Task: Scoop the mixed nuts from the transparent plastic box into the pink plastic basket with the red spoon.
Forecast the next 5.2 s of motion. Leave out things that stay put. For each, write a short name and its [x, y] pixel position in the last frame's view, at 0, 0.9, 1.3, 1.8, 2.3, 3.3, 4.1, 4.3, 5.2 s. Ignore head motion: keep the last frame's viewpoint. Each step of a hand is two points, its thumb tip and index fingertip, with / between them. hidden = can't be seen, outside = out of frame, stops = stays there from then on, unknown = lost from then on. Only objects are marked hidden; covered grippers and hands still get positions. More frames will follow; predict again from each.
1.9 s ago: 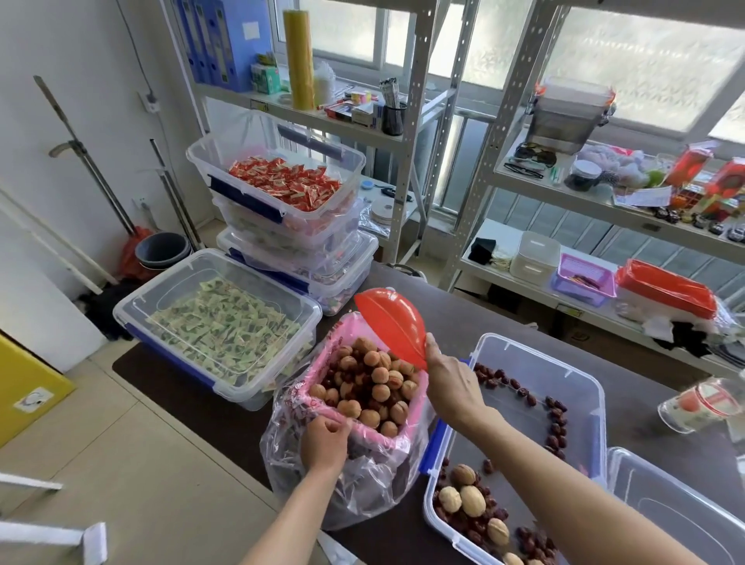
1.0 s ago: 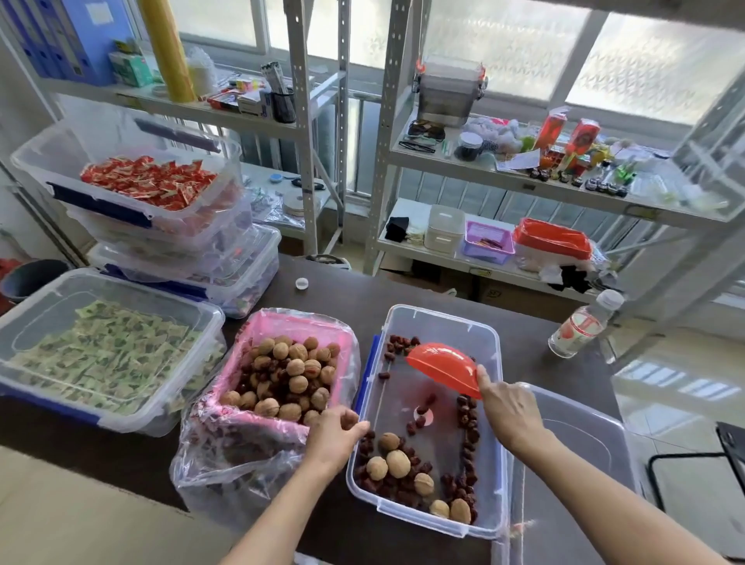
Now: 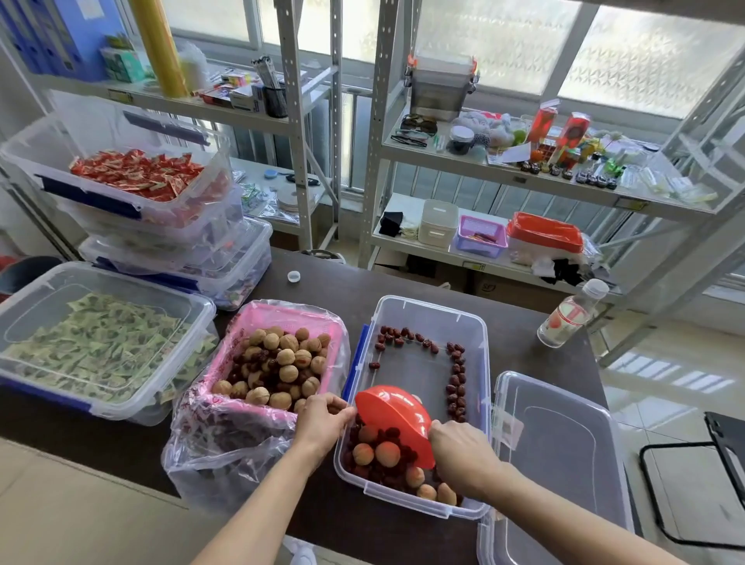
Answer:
red plastic scoop: [398, 419] [401, 429] [409, 396] [428, 374] [342, 335] [254, 327] [398, 294] [429, 325] [431, 410]
scoopful of walnuts and red dates: [376, 448] [376, 425] [385, 387] [405, 367] [326, 335] [259, 368] [259, 368] [259, 368] hidden
left hand: [356, 408]/[355, 412] [356, 410]/[353, 413] [357, 410]/[353, 413] [357, 409]/[354, 412] [302, 388]/[298, 397] [256, 407]/[256, 415] [329, 389]/[326, 395] [355, 396]/[349, 397] [355, 407]/[356, 408]
right hand: [449, 441]/[439, 438] [426, 474]/[423, 483] [428, 445]/[431, 450] [447, 417]/[451, 421] [374, 375]/[373, 381] [312, 345]/[295, 320] [445, 334]/[430, 294] [484, 349]/[462, 311] [464, 372]/[460, 381]

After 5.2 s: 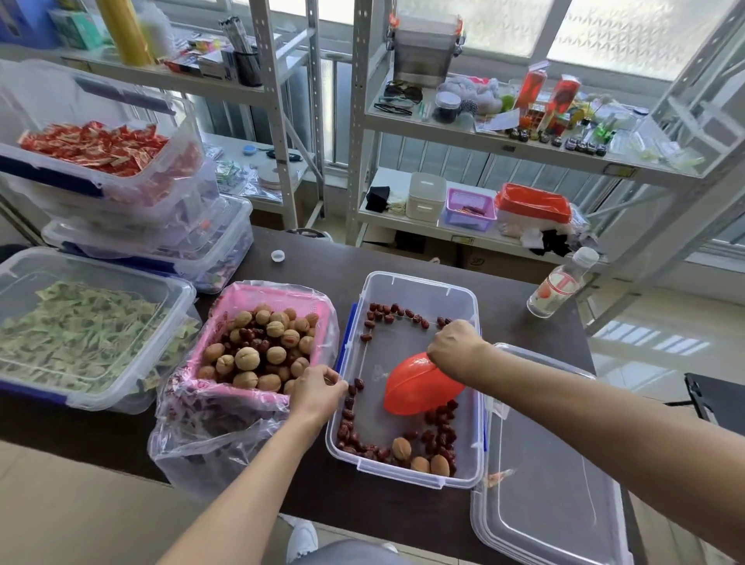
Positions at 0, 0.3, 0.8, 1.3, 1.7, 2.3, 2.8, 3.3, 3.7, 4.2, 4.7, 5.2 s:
red plastic scoop: [423, 384] [418, 411] [417, 430] [382, 411] [390, 410] [405, 350] [408, 324] [320, 310] [289, 314] [255, 298] [327, 268] [423, 340]
scoopful of walnuts and red dates: [420, 459] [420, 459] [408, 451] [364, 421] [365, 414] [383, 341] [390, 318] [311, 314] [284, 325] [258, 338] stops
left hand: [346, 385]/[346, 387] [347, 384]/[346, 386] [349, 382]/[347, 384] [349, 381]/[346, 384] [350, 382]/[345, 385] [351, 383]/[345, 383] [348, 379]/[342, 382] [278, 381]/[276, 380] [265, 393]/[263, 394] [263, 388]/[262, 392] [290, 368]/[289, 373] [364, 364]/[364, 365]
right hand: [455, 345]/[451, 355] [440, 375]/[436, 377] [450, 392]/[446, 397] [424, 402]/[420, 405] [435, 417]/[440, 420] [436, 386]/[437, 387] [441, 359]/[446, 364] [359, 336]/[357, 347] [336, 332]/[320, 328] [316, 300]/[288, 269] [368, 296]/[358, 271] [432, 374]/[417, 388]

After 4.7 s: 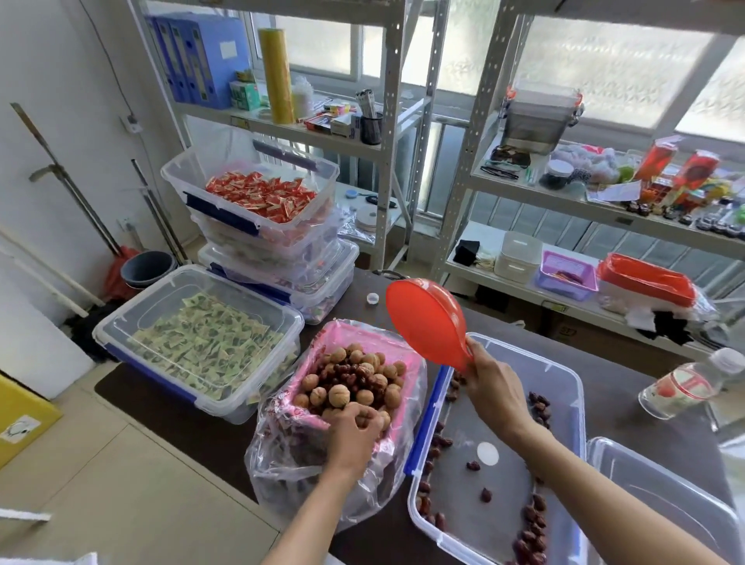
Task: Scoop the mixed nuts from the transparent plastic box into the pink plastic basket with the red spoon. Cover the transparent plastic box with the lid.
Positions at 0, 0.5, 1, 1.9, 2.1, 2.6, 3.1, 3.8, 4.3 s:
red plastic scoop: [430, 324] [516, 417] [495, 437] [502, 438] stops
transparent plastic lid: [668, 513] [668, 513] [668, 513] [668, 513] [668, 513] outside outside outside [662, 483]
left hand: [382, 417]/[381, 422] [456, 430]/[457, 431] [467, 443]/[468, 440] [612, 482]/[612, 490] [657, 519]/[651, 520] [610, 534]/[569, 506] [615, 536]/[577, 520] [642, 468]/[627, 445] [506, 402]/[500, 382]
right hand: [470, 361]/[463, 334] [526, 458]/[508, 470] [484, 475]/[478, 493] [691, 519]/[681, 504] outside outside outside outside [643, 446]/[649, 466]

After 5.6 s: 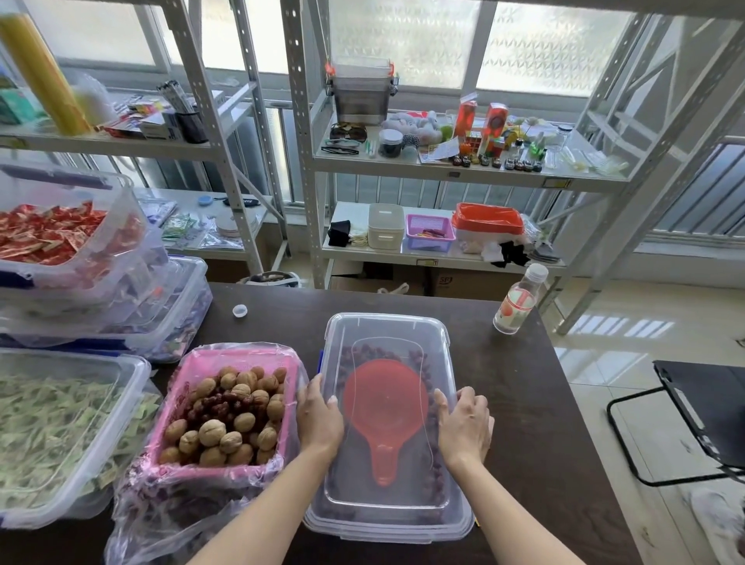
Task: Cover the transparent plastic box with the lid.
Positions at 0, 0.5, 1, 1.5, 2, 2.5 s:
left hand: [329, 399]/[321, 375] [333, 379]/[304, 383] [334, 382]/[312, 388] [337, 395]/[308, 377] stops
right hand: [441, 391]/[457, 404] [440, 375]/[462, 398] [441, 382]/[469, 393] [432, 393]/[473, 387] [434, 393]/[467, 393] [434, 393]/[465, 394]

